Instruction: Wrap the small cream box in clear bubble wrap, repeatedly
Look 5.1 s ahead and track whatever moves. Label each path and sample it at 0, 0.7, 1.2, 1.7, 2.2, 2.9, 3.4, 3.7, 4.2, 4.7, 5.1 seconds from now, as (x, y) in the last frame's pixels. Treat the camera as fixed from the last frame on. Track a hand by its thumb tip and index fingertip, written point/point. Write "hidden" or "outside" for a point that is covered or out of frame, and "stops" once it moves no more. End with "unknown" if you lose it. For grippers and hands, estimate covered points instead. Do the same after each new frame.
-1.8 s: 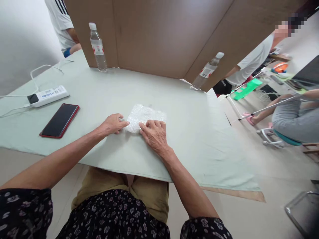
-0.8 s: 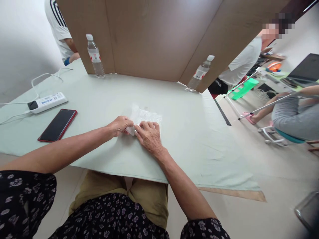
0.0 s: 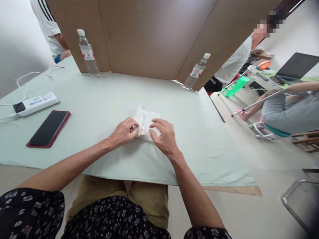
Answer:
clear bubble wrap sheet: (147, 123) (145, 124) (141, 119) (140, 118) (142, 122) (142, 122) (142, 122) (144, 124) (142, 133) (140, 130) (142, 127)
left hand: (136, 130)/(139, 129) (140, 132)/(142, 129) (141, 133)/(144, 128) (140, 131)/(139, 128) (140, 132)/(141, 125) (140, 133)/(145, 127) (140, 132)/(146, 129) (140, 132)/(144, 128) (140, 134)/(141, 126) (141, 132)/(141, 127) (142, 131)/(139, 117)
right hand: (151, 130)/(149, 129) (151, 129)/(158, 118) (142, 128)/(147, 118) (146, 135)/(140, 120) (148, 123)/(150, 123) (142, 116)/(144, 118) (141, 114)/(142, 117) (141, 115)/(140, 115) (139, 141)/(138, 131) (141, 125)/(142, 125) (146, 130)/(150, 119)

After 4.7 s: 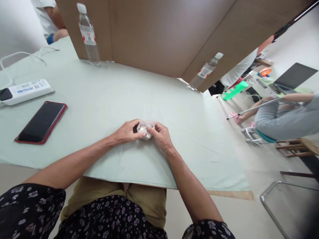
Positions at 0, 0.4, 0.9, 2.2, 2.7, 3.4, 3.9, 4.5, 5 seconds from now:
small cream box with red print: (144, 131) (146, 129) (145, 130) (145, 130) (144, 135) (147, 139) (146, 135) (143, 130) (141, 130)
left hand: (146, 133)/(145, 127) (147, 131)/(143, 115) (146, 134)/(146, 122) (148, 133)/(146, 122) (145, 131)/(143, 116) (147, 136)/(149, 124) (146, 129)/(147, 128) stops
right hand: (147, 126)/(146, 125) (152, 131)/(156, 120) (147, 137)/(149, 121) (149, 134)/(150, 125) (147, 131)/(149, 127) (151, 125)/(151, 126) (148, 128)/(147, 128) (143, 134)/(141, 128) (142, 134)/(140, 130)

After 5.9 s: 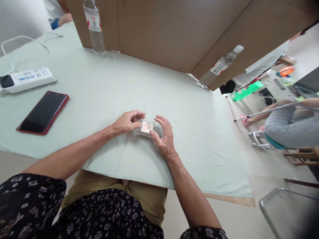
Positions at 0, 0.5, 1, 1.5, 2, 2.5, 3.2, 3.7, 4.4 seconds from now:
left hand: (142, 125)/(145, 116) (146, 127)/(148, 120) (144, 126)/(148, 121) (141, 127)/(146, 121) (141, 127)/(147, 120) (143, 127)/(146, 120) (138, 122)/(142, 116) (141, 126)/(144, 118) (141, 134)/(150, 118)
right hand: (150, 130)/(153, 119) (149, 124)/(147, 124) (145, 130)/(143, 125) (151, 132)/(151, 124) (145, 133)/(144, 127) (147, 135)/(147, 124) (154, 128)/(153, 126) (152, 132)/(151, 121) (150, 131)/(149, 128)

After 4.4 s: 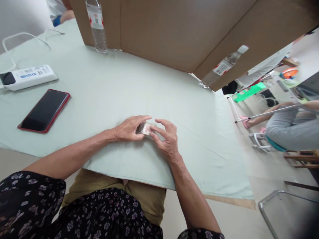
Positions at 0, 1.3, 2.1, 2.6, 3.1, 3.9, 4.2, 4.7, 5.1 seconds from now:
clear bubble wrap sheet: (145, 129) (145, 137) (154, 125) (154, 121) (154, 120) (147, 130) (148, 130) (148, 130) (149, 126)
small cream box with red print: (146, 129) (143, 144) (149, 129) (149, 129) (149, 129) (149, 129) (149, 129) (185, 124) (186, 125)
left hand: (143, 134)/(152, 118) (149, 128)/(152, 125) (146, 119)/(146, 118) (138, 117)/(134, 120) (131, 112)/(131, 111) (141, 126)/(139, 129) (136, 126)/(140, 124) (144, 139)/(146, 122) (148, 138)/(146, 120)
right hand: (152, 131)/(151, 128) (156, 125)/(158, 121) (166, 121)/(161, 121) (170, 120)/(167, 120) (182, 121)/(185, 116) (158, 150)/(155, 149) (155, 133)/(157, 124) (186, 125)/(191, 118) (150, 140)/(154, 121)

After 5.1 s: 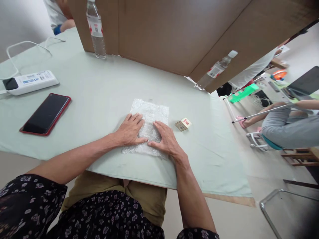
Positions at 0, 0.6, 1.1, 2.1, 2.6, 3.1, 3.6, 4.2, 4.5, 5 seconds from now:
clear bubble wrap sheet: (148, 127) (149, 128) (147, 129) (147, 129) (147, 129) (147, 127) (149, 116) (153, 121) (153, 122) (153, 124)
small cream box with red print: (183, 125) (183, 125) (183, 125) (150, 129) stops
left hand: (147, 139)/(145, 122) (144, 141)/(147, 122) (142, 141)/(146, 121) (140, 140)/(146, 119) (140, 140)/(145, 120) (143, 130)/(146, 119) (148, 128)/(143, 126) (144, 125)/(139, 126) (146, 126)/(139, 126) (147, 126)/(142, 127)
right hand: (149, 141)/(152, 123) (155, 145)/(157, 126) (176, 126)/(181, 117) (150, 133)/(151, 121) (152, 134)/(154, 120) (153, 149)/(148, 146) (156, 126)/(157, 128) (155, 128)/(155, 129) (155, 129)/(155, 129) (155, 131)/(157, 133)

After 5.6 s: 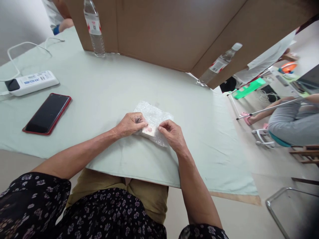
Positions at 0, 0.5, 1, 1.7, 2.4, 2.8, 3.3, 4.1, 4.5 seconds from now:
left hand: (147, 125)/(143, 126) (147, 124)/(142, 126) (135, 122)/(128, 124) (137, 124)/(132, 124) (144, 126)/(145, 126) (148, 130)/(148, 130) (149, 132)/(150, 129) (149, 133)/(152, 132) (147, 134)/(154, 120)
right hand: (159, 127)/(161, 128) (148, 135)/(145, 132) (145, 135)/(143, 129) (144, 135)/(142, 128) (144, 137)/(144, 131) (163, 137)/(162, 135) (162, 135)/(171, 127) (154, 127)/(163, 115) (152, 135)/(154, 119)

